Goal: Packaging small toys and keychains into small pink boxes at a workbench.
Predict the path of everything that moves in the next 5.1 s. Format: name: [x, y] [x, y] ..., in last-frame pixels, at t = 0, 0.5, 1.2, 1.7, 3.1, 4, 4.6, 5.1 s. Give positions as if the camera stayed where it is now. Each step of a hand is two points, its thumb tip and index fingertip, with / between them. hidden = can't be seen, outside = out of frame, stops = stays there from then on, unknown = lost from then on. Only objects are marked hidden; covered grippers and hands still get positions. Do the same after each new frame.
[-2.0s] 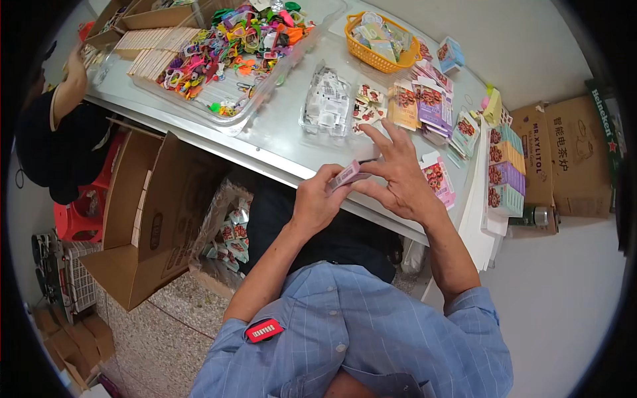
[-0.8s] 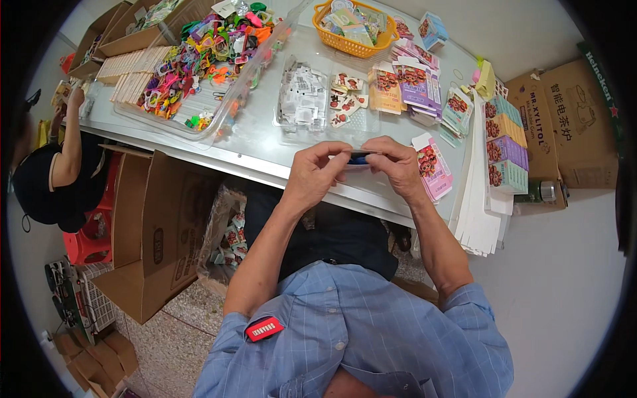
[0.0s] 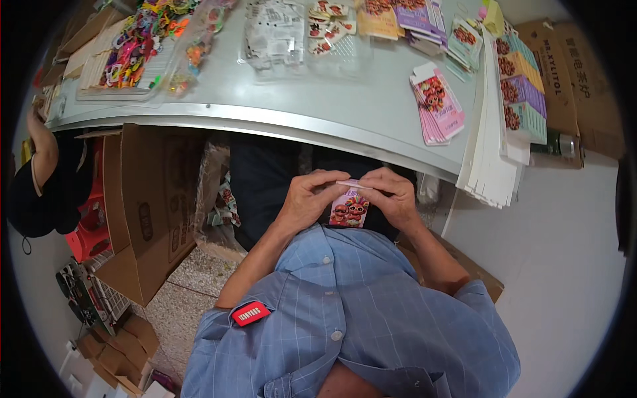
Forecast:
small pink printed box: [349, 206] [356, 215] [357, 217] [358, 217] [362, 233] [500, 159] [491, 155] [490, 156]
small pink printed box: [436, 97] [436, 97] [436, 97] [436, 97] [436, 97] [436, 97] [423, 82] [426, 93]
left hand: [341, 186]/[343, 179] [352, 199]/[356, 192] [355, 194]/[359, 191] [354, 192]/[358, 192] [359, 221]/[363, 211] [447, 154]/[451, 125] [447, 147]/[450, 123] [399, 104]/[388, 92]
right hand: [363, 194]/[360, 184] [370, 202]/[367, 194] [373, 197]/[368, 195] [373, 195]/[367, 195] [373, 225]/[371, 212] [482, 177]/[505, 164] [478, 172]/[500, 164] [412, 118]/[451, 93]

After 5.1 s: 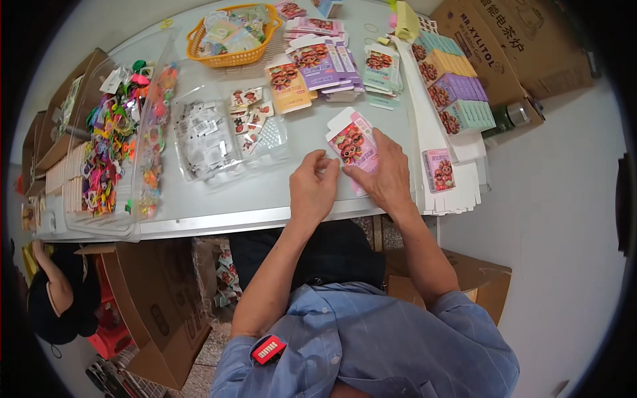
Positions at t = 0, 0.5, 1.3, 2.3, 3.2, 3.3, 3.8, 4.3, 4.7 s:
small pink printed box: [353, 142] [363, 133] [295, 246] [313, 271] [318, 279] [318, 279] [313, 282] [311, 286] [312, 276]
left hand: [333, 162]/[322, 153] [325, 173]/[308, 150] [307, 249]/[302, 221] [301, 263]/[301, 257] [315, 265]/[317, 256] [314, 263]/[316, 256] [308, 269]/[311, 263] [309, 277]/[312, 268] [307, 280]/[305, 269]
right hand: [350, 169]/[377, 130] [362, 156]/[374, 134] [306, 253]/[299, 213] [318, 251]/[319, 248] [328, 261]/[321, 256] [328, 260]/[321, 256] [326, 264]/[318, 260] [327, 267]/[319, 263] [326, 272]/[317, 260]

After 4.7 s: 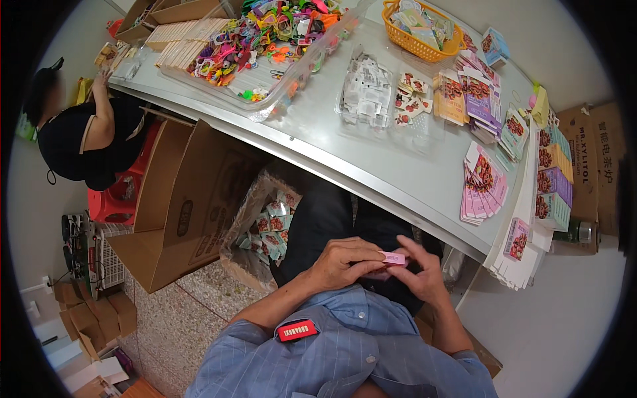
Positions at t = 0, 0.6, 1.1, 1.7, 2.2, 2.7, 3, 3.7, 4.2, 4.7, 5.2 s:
small pink printed box: [386, 265] [378, 228] [384, 233] [367, 217] [365, 196] [371, 186] [370, 176] [386, 178] [386, 185] [373, 184] [373, 179]
flat yellowish sachet: hidden hidden hidden hidden hidden [427, 38] [432, 43] [410, 123] [390, 170] [375, 177] hidden
left hand: [379, 266]/[384, 256] [375, 241]/[376, 214] [371, 246]/[377, 229] [363, 235]/[361, 212] [363, 215]/[360, 192] [368, 203]/[365, 181] [369, 194]/[365, 172] [379, 194]/[374, 166] [379, 199]/[374, 173] [368, 198]/[364, 175] [367, 197]/[363, 175]
right hand: [393, 270]/[394, 254] [407, 250]/[416, 223] [404, 216]/[400, 210] [410, 124]/[408, 113] [426, 44]/[433, 38] [429, 46]/[437, 32] [443, 36]/[445, 36] [444, 118]/[454, 108] [434, 138]/[434, 126] [414, 119]/[417, 109] [417, 116]/[421, 113]

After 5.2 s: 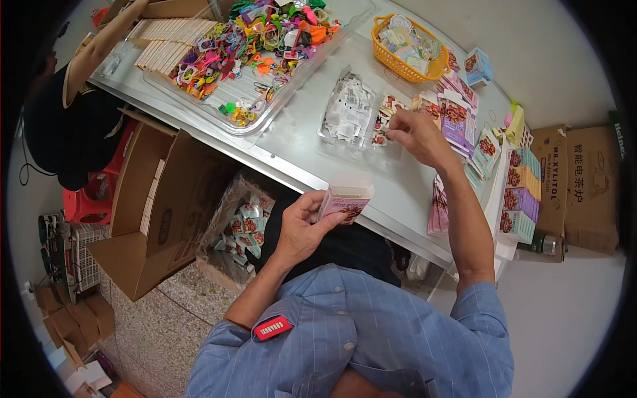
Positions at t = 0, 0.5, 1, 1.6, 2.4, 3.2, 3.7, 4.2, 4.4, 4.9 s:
small pink printed box: [346, 199] [348, 199] [347, 203] [338, 201] [336, 195] [339, 196] [337, 193] [333, 192] [317, 191] [300, 191]
small cartoon card: [383, 135] [375, 159] hidden hidden hidden hidden hidden hidden hidden hidden
small white packet: hidden hidden hidden [357, 130] [381, 103] [354, 178] hidden hidden hidden hidden
left hand: [341, 216]/[337, 194] [342, 214]/[339, 193] [341, 217]/[338, 196] [334, 215]/[330, 194] [332, 209]/[328, 191] [336, 209]/[331, 188] [333, 210]/[327, 188] [329, 210]/[324, 189] [314, 209]/[308, 188] [298, 208]/[293, 190]
right hand: [392, 137]/[395, 134] [389, 152]/[392, 151] [367, 166]/[368, 156] [357, 133]/[364, 125] [372, 107]/[371, 109] [357, 181]/[357, 174] [382, 117]/[383, 100] [373, 157]/[366, 146] [318, 69]/[316, 55] [297, 50]/[292, 50]

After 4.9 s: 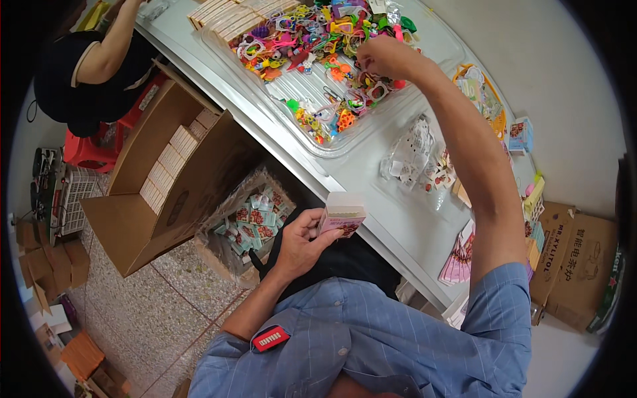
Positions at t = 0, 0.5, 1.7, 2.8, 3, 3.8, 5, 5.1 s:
small pink printed box: [342, 216] [344, 210] [356, 211] [365, 236] [364, 247] [335, 270] [331, 278] [331, 279]
small white toy keychain: hidden [343, 74] [343, 72] [367, 231] [361, 246] hidden hidden hidden
left hand: [338, 232]/[335, 212] [340, 225]/[337, 205] [348, 227]/[344, 202] [357, 247]/[357, 225] [351, 261]/[352, 240] [326, 258]/[328, 255] [326, 269]/[327, 263] [327, 269]/[329, 263]
right hand: [375, 65]/[369, 63] [393, 33]/[390, 32] [351, 70]/[348, 58] [390, 248]/[385, 238] [403, 246]/[391, 240] [348, 265]/[342, 257] [342, 271]/[339, 264] [342, 270]/[339, 264]

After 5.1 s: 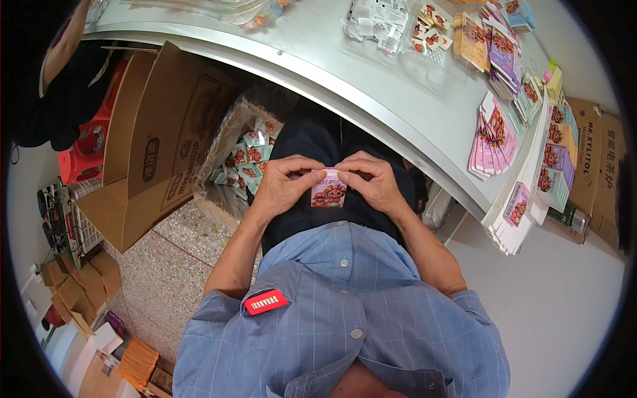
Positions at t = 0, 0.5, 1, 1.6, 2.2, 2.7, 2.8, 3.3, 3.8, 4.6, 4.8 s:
small pink printed box: [328, 188] [329, 189] [331, 191] [324, 168] [537, 207] [523, 201] stops
small pink printed box: [499, 124] [499, 124] [499, 124] [499, 124] [499, 124] [499, 124] [499, 124] [494, 120] [427, 151] [367, 160] [374, 156]
left hand: [321, 176]/[323, 169] [322, 173]/[325, 171] [321, 181]/[324, 175] [308, 169]/[304, 154] [365, 166]/[366, 152] [356, 172]/[355, 163] [353, 172]/[353, 162] [349, 174]/[349, 164] [393, 225]/[417, 125] [357, 174]/[340, 137] [358, 171]/[338, 129]
right hand: [342, 176]/[337, 169] [343, 174]/[336, 170] [345, 178]/[339, 174] [327, 195]/[341, 157] [520, 210]/[541, 211] [514, 164]/[532, 154] [505, 140]/[524, 123] [496, 135]/[513, 113] [457, 142]/[446, 145] [380, 174]/[361, 165] [394, 171]/[397, 136]

